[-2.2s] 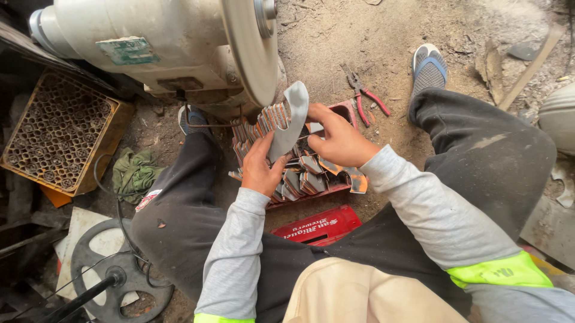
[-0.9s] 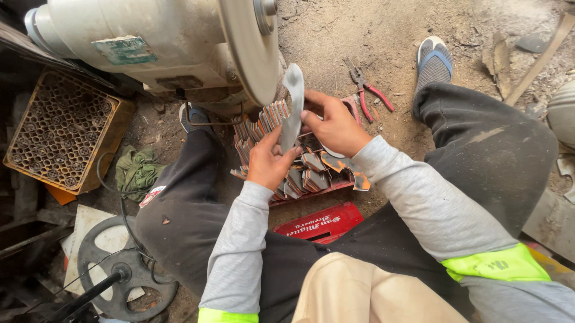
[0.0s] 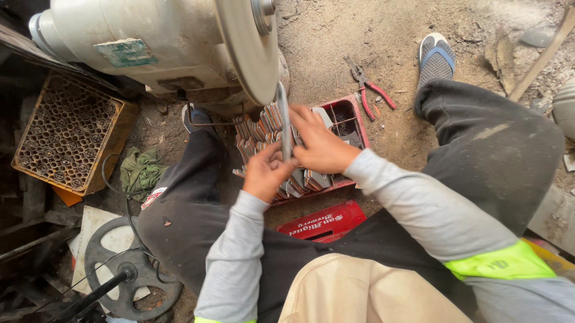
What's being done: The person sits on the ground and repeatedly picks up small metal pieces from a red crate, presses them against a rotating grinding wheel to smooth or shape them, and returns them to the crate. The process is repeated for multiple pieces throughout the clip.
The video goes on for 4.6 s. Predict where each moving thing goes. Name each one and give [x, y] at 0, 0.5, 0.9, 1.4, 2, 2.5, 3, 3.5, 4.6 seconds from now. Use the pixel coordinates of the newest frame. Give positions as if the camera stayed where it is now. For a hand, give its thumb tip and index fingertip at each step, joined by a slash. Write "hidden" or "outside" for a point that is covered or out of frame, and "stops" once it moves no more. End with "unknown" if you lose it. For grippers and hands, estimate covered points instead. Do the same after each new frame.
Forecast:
curved gray metal plate: [285, 121] [306, 136] [302, 128] [277, 92] [275, 99] [281, 98] [275, 85] [290, 127] [278, 81]
left hand: [295, 159]/[287, 143] [306, 165]/[281, 136] [311, 173]/[280, 122] [293, 134]/[289, 110] [290, 144]/[287, 122] [299, 142]/[294, 118] [287, 130]/[289, 116] [290, 168]/[269, 130] [290, 123]/[295, 114]
right hand: [299, 147]/[286, 105] [327, 137]/[314, 117] [320, 122]/[314, 107] [293, 96]/[279, 71] [298, 114]/[278, 85] [300, 109]/[285, 85] [293, 102]/[279, 75] [331, 109]/[309, 105] [292, 91]/[284, 61]

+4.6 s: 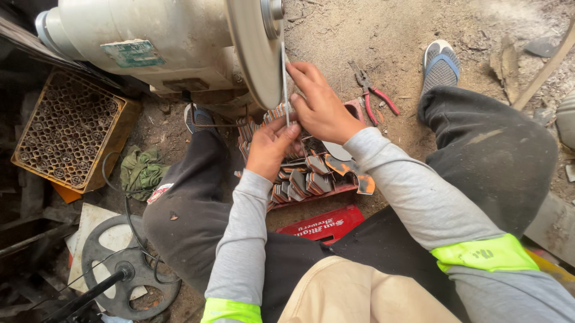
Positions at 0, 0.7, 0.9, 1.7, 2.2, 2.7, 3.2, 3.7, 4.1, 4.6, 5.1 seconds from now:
curved gray metal plate: [285, 85] [289, 124] [303, 126] [282, 71] [289, 128] [306, 125] [298, 106] [283, 74] [302, 133] [310, 129] [281, 74]
left hand: [295, 127]/[300, 118] [294, 160]/[292, 147] [297, 166]/[283, 146] [286, 109]/[290, 111] [296, 169]/[289, 145] [294, 165]/[280, 139] [301, 149]/[305, 137] [286, 112]/[292, 114] [299, 171]/[286, 155] [307, 169]/[296, 154] [288, 114]/[295, 113]
right hand: [298, 95]/[292, 66] [310, 140]/[293, 106] [325, 143]/[308, 119] [296, 92]/[289, 54] [316, 156]/[297, 117] [329, 139]/[311, 115] [315, 126]/[302, 88] [297, 96]/[289, 57] [328, 152]/[306, 121] [327, 135]/[316, 110] [300, 98]/[287, 59]

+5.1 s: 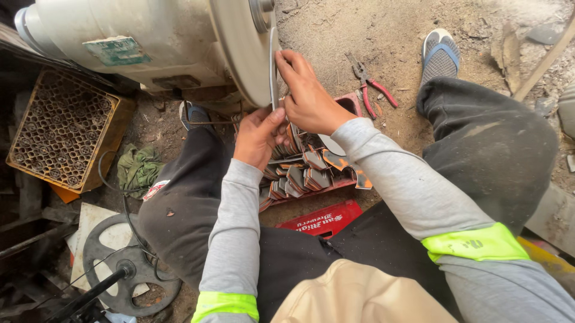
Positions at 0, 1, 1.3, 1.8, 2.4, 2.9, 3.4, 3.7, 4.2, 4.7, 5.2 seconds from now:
curved gray metal plate: [272, 70] [304, 152] [339, 161] [339, 164] [302, 183] [282, 178] [277, 182] [289, 185] [320, 142] [325, 165] [329, 181]
curved dark metal plate with orange patches: [344, 164] [344, 164] [344, 164] [325, 180] [305, 197] [284, 190] [278, 193] [289, 193] [319, 147] [326, 169] [330, 183]
left hand: [281, 112]/[288, 110] [297, 166]/[292, 152] [293, 164]/[283, 148] [298, 168]/[288, 153] [284, 167]/[284, 154] [251, 156]/[257, 144] [246, 156]/[257, 150] [262, 156]/[270, 153] [279, 146]/[276, 136] [284, 151]/[285, 140] [306, 162]/[301, 152]
right hand: [293, 94]/[278, 54] [335, 151]/[328, 138] [352, 169]/[354, 154] [356, 174]/[360, 161] [316, 198]/[303, 172] [298, 193]/[281, 169] [299, 202]/[279, 178] [299, 198]/[290, 178] [326, 150]/[330, 143] [330, 183]/[331, 179] [334, 191]/[330, 184]

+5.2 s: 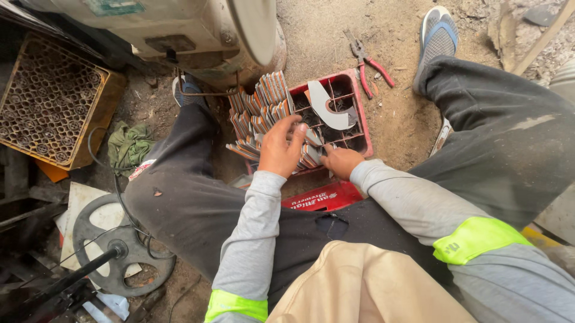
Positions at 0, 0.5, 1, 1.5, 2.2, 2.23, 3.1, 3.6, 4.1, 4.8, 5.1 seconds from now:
hook-shaped light gray metal plate: [323, 109] [319, 85] [310, 73] [288, 43] [274, 37] [274, 42] outside [298, 56] outside [295, 51] outside
left hand: [304, 128]/[298, 119] [306, 134]/[300, 123] [306, 135]/[289, 107] [295, 106]/[292, 93] [284, 107]/[283, 97] [284, 114]/[281, 101] [283, 83]/[286, 76] [278, 130]/[271, 99] [281, 81]/[284, 74] [280, 125]/[273, 99] [284, 88]/[284, 75]
right hand: [330, 167]/[326, 160] [326, 120]/[325, 108] [307, 107]/[316, 77] [297, 80]/[288, 42] [289, 81]/[278, 45] [290, 88]/[279, 51] [284, 58]/[277, 15] [296, 91]/[288, 82] [285, 57]/[278, 17] [305, 102]/[286, 78] [285, 69]/[279, 25]

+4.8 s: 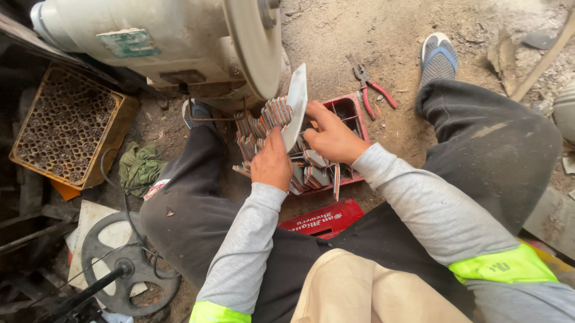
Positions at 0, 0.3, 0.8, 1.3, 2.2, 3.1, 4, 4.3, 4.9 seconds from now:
hook-shaped light gray metal plate: [297, 106] [278, 72] [277, 86] [302, 130] [279, 65] [278, 84] [283, 108] [291, 93] [292, 114]
left hand: [285, 153]/[278, 128] [288, 118]/[289, 106] [286, 131]/[286, 120] [318, 164]/[303, 154] [288, 107]/[292, 99] [294, 119]/[296, 107] [295, 139]/[270, 120] [304, 130]/[296, 114] [297, 146]/[284, 122]
right hand: [309, 133]/[291, 110] [290, 102]/[284, 62] [287, 116]/[284, 77] [327, 134]/[317, 118] [294, 89]/[283, 56] [294, 101]/[283, 72] [309, 121]/[297, 115] [307, 107]/[295, 95] [315, 95]/[300, 100]

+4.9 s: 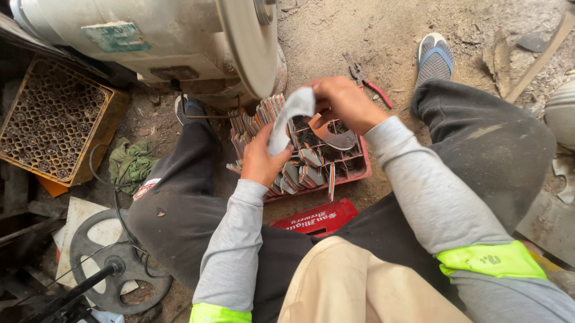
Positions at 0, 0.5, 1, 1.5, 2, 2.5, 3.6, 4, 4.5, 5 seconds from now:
hook-shaped light gray metal plate: [287, 115] [313, 102] [285, 46] [263, 160] [299, 322] outside [322, 183] [315, 186] [317, 177] [317, 177]
curved orange-coated metal plate: [332, 136] [332, 136] [332, 136] [332, 136] [332, 136] [332, 136] [332, 136] [332, 136] [319, 126] [302, 100]
left hand: [292, 147]/[279, 123] [317, 146]/[286, 118] [286, 117]/[284, 101] [292, 182]/[291, 168] [333, 252]/[325, 226] [322, 228]/[310, 202] [297, 187]/[280, 163] [296, 189]/[286, 169] [297, 186]/[289, 169] [305, 159]/[277, 128]
right hand: [311, 95]/[296, 100] [319, 112]/[325, 100] [288, 91]/[281, 57] [293, 162]/[278, 133] [346, 217]/[340, 207] [332, 191]/[323, 180] [349, 153]/[343, 148] [334, 150]/[336, 144] [327, 145]/[323, 136] [294, 132]/[300, 91]

